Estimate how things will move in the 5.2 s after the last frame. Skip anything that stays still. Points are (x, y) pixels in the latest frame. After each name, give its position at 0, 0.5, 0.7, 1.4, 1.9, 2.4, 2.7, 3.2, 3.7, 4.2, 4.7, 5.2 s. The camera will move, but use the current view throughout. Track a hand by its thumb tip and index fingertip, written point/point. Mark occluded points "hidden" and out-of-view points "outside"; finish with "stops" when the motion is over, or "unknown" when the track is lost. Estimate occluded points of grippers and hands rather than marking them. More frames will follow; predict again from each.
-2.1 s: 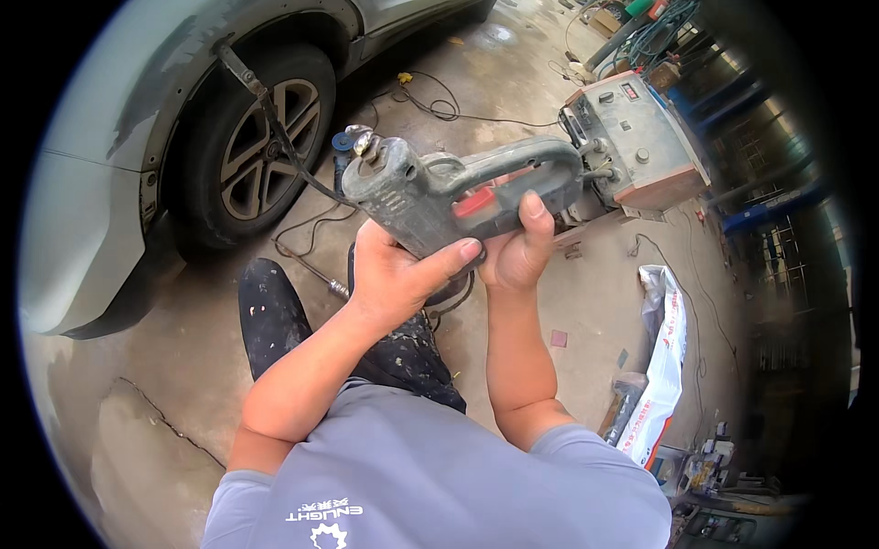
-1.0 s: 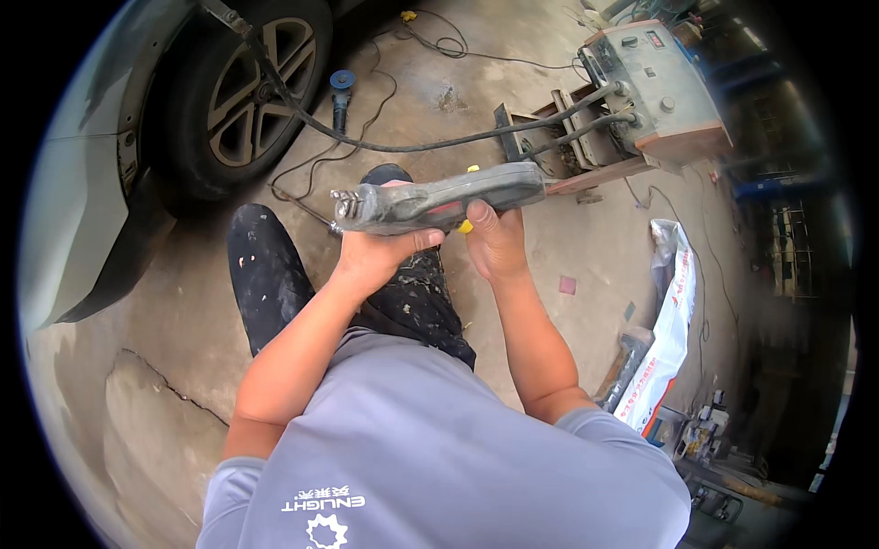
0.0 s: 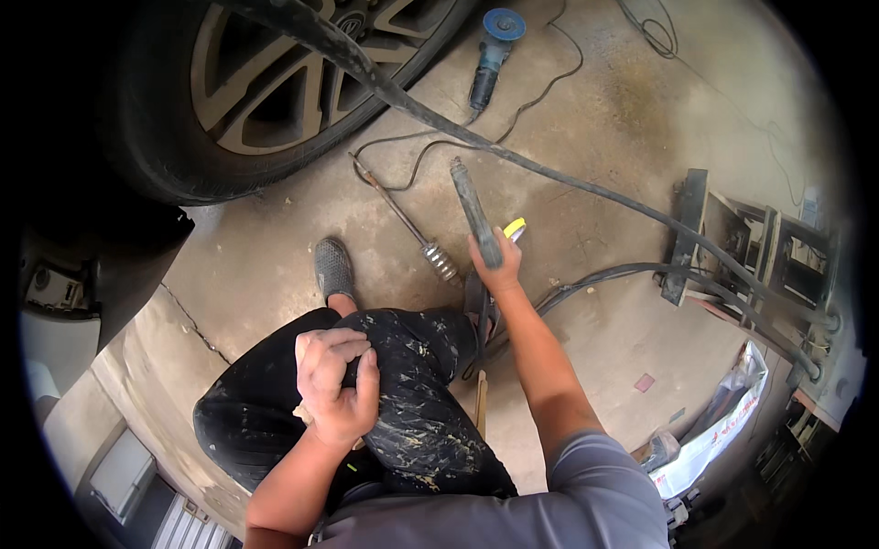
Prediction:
grey spot welding gun with red trigger: (475, 214) (464, 182) (460, 201) (539, 522) outside outside outside outside outside outside outside outside
yellow tape roll: (514, 231) (496, 211) (508, 238) outside outside outside hidden hidden hidden outside hidden hidden
left hand: (372, 357)/(370, 350) (371, 352)/(370, 346) (375, 347)/(371, 339) (513, 511)/(531, 532) outside outside outside outside outside outside outside/(331, 547) outside/(337, 543)
right hand: (474, 242)/(492, 235) (454, 207)/(471, 199) (452, 218)/(465, 212) outside/(544, 530) outside outside outside outside outside outside stops

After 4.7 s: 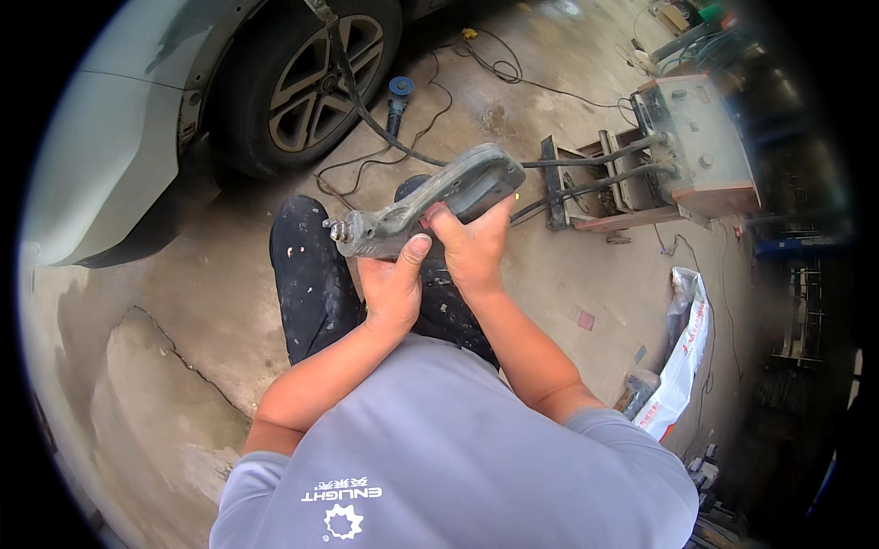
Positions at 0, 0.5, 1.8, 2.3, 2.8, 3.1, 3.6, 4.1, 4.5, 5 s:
grey spot welding gun with red trigger: (426, 206) (429, 207) (423, 200) (422, 196) (398, 196) (426, 197) (446, 208) (458, 227) (442, 221) (424, 216)
yellow tape roll: hidden hidden (479, 209) (481, 202) (487, 243) (478, 234) (518, 239) (497, 234) (493, 227) (495, 245)
left hand: (424, 237)/(409, 208) (429, 240)/(411, 210) (416, 214)/(411, 195) (408, 210)/(400, 190) (379, 209)/(377, 192) (424, 240)/(409, 199) (459, 246)/(439, 214) (476, 263)/(457, 232) (464, 257)/(444, 230) (440, 251)/(425, 229)
right hand: (429, 206)/(471, 177) (432, 202)/(468, 176) (438, 194)/(468, 170) (478, 187)/(486, 175) (444, 264)/(461, 270) (436, 243)/(452, 261) (456, 233)/(477, 240) (462, 219)/(480, 207) (454, 217)/(468, 203) (478, 276)/(472, 254)

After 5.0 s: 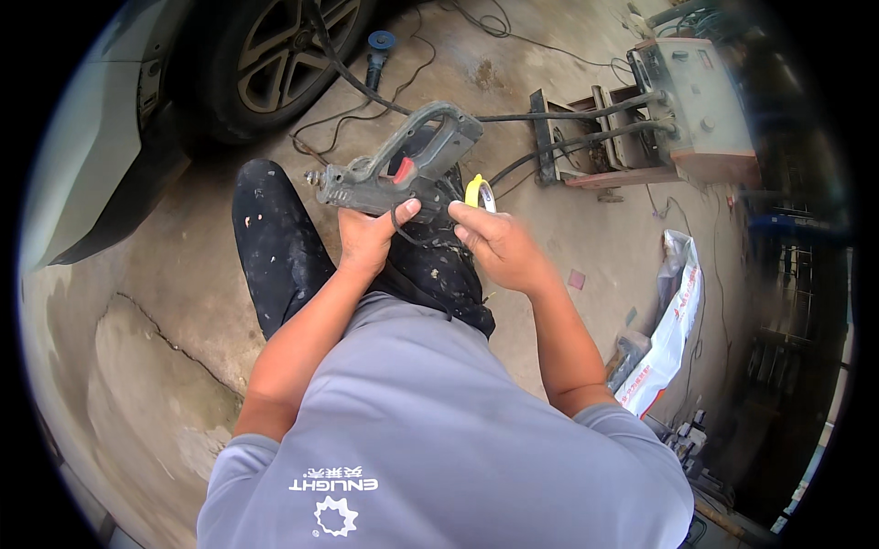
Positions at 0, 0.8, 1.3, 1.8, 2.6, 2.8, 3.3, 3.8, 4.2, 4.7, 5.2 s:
grey spot welding gun with red trigger: (400, 167) (400, 166) (428, 225) (426, 232) (429, 239) (431, 231) (388, 174) (399, 169) (397, 168) (395, 170) (405, 175)
yellow tape roll: (479, 198) (451, 209) (454, 188) (445, 199) (446, 201) (444, 203) (481, 210) (463, 193) (462, 190) (459, 182) (448, 198)
left hand: (418, 205)/(401, 182) (413, 205)/(398, 180) (432, 254)/(429, 210) (431, 251)/(424, 204) (431, 250)/(428, 206) (432, 251)/(429, 211) (408, 207)/(386, 183) (418, 204)/(402, 187) (417, 202)/(404, 183) (414, 204)/(398, 186) (426, 229)/(409, 193)
right hand: (461, 231)/(454, 208) (446, 239)/(449, 198) (466, 226)/(457, 208) (463, 237)/(446, 214) (466, 238)/(448, 212) (466, 228)/(448, 206) (469, 244)/(467, 232) (438, 222)/(450, 223) (439, 220)/(450, 221) (429, 214)/(451, 210) (432, 218)/(461, 198)

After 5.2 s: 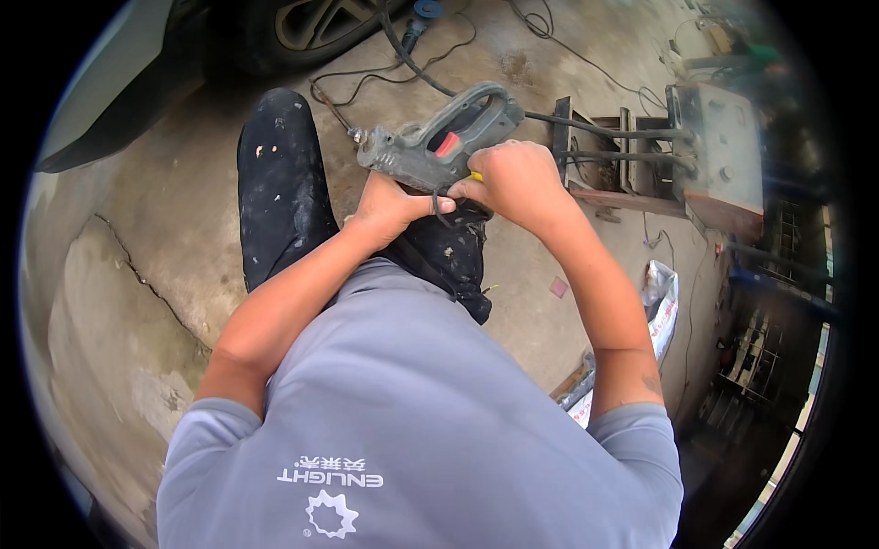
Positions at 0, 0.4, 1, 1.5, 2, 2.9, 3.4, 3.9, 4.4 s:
grey spot welding gun with red trigger: (442, 141) (438, 141) (432, 142) (417, 127) (433, 125) (442, 117) (425, 119) (436, 133) (441, 140)
yellow tape roll: (479, 176) (479, 170) (474, 158) (471, 149) (446, 168) (408, 200) (428, 215) (492, 151) hidden
left hand: (452, 202)/(441, 161) (449, 202)/(437, 166) (454, 192)/(433, 158) (436, 180)/(415, 135) (445, 183)/(427, 137) (455, 161)/(433, 127) (445, 169)/(422, 118) (442, 183)/(428, 144) (447, 191)/(437, 146)
right hand: (459, 193)/(492, 179) (459, 192)/(487, 174) (457, 181)/(482, 176) (481, 155)/(471, 140) (418, 144)/(407, 128) (425, 220)/(439, 221) (432, 234)/(434, 236) (517, 120)/(495, 120) (422, 124)/(428, 125)

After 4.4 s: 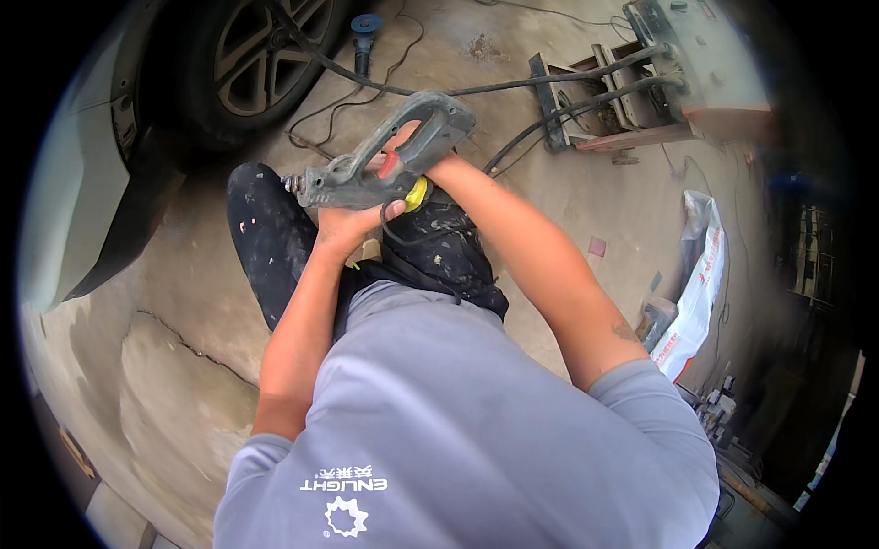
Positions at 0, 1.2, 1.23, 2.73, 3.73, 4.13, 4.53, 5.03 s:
grey spot welding gun with red trigger: (386, 161) (373, 150) (372, 149) (405, 142) (393, 151) (420, 145) (430, 154) (704, 288)
yellow tape roll: hidden (399, 217) (400, 217) hidden (787, 96) (787, 96) hidden hidden
left hand: (407, 207)/(388, 167) (403, 186)/(370, 150) (403, 186)/(371, 151) (407, 181)/(400, 152) (406, 186)/(390, 160) (415, 181)/(405, 155) (420, 189)/(414, 157) (566, 264)/(588, 178)
right hand: (382, 143)/(390, 141) (392, 226)/(387, 236) (392, 228)/(387, 238) (443, 168)/(438, 164) (600, 82)/(598, 66) (430, 181)/(429, 176) (454, 174)/(438, 149) (650, 390)/(758, 277)

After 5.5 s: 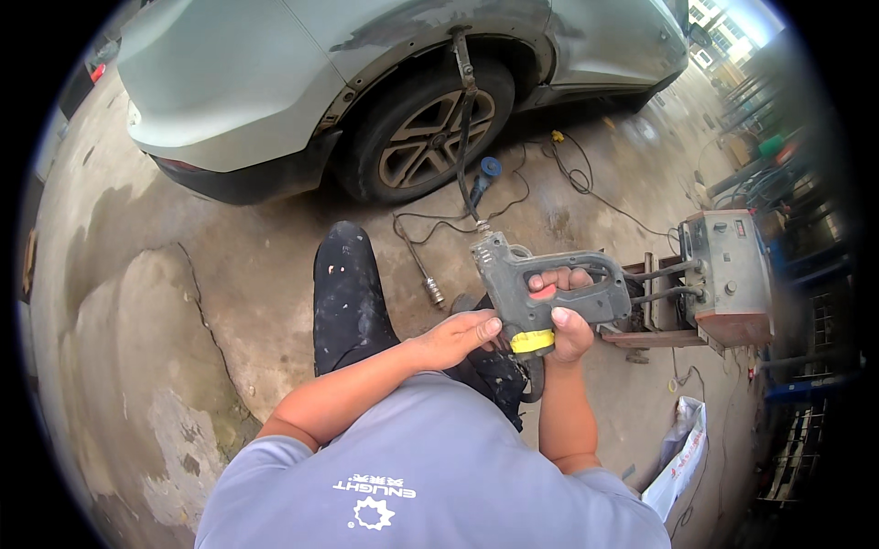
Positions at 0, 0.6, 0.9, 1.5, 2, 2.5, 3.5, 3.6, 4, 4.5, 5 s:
grey spot welding gun with red trigger: (545, 290) (531, 265) (525, 276) (514, 288) (561, 314) (547, 367) (535, 368) (536, 373) (539, 378) stops
metal slide hammer: (424, 273) (424, 273) (425, 280) (423, 292) (422, 269) (408, 224) (387, 199) (389, 202) (391, 194) (407, 206) (408, 199)
left hand: (499, 330)/(510, 336) (435, 313)/(425, 319) (437, 305)/(425, 312) (427, 293)/(416, 295) (420, 260)/(433, 277) (386, 189)/(416, 219) (378, 162)/(405, 189) (381, 162)/(406, 189) (380, 155)/(409, 179) (385, 160)/(417, 184) (386, 157)/(417, 181)
right hand: (562, 315)/(573, 275) (544, 270)/(545, 261) (524, 288)/(528, 275) (509, 307)/(512, 283) (584, 326)/(584, 298) (572, 395)/(577, 338) (565, 400)/(567, 345) (567, 403)/(566, 354) (567, 414)/(568, 349) (566, 414)/(577, 352) (567, 412)/(578, 349)

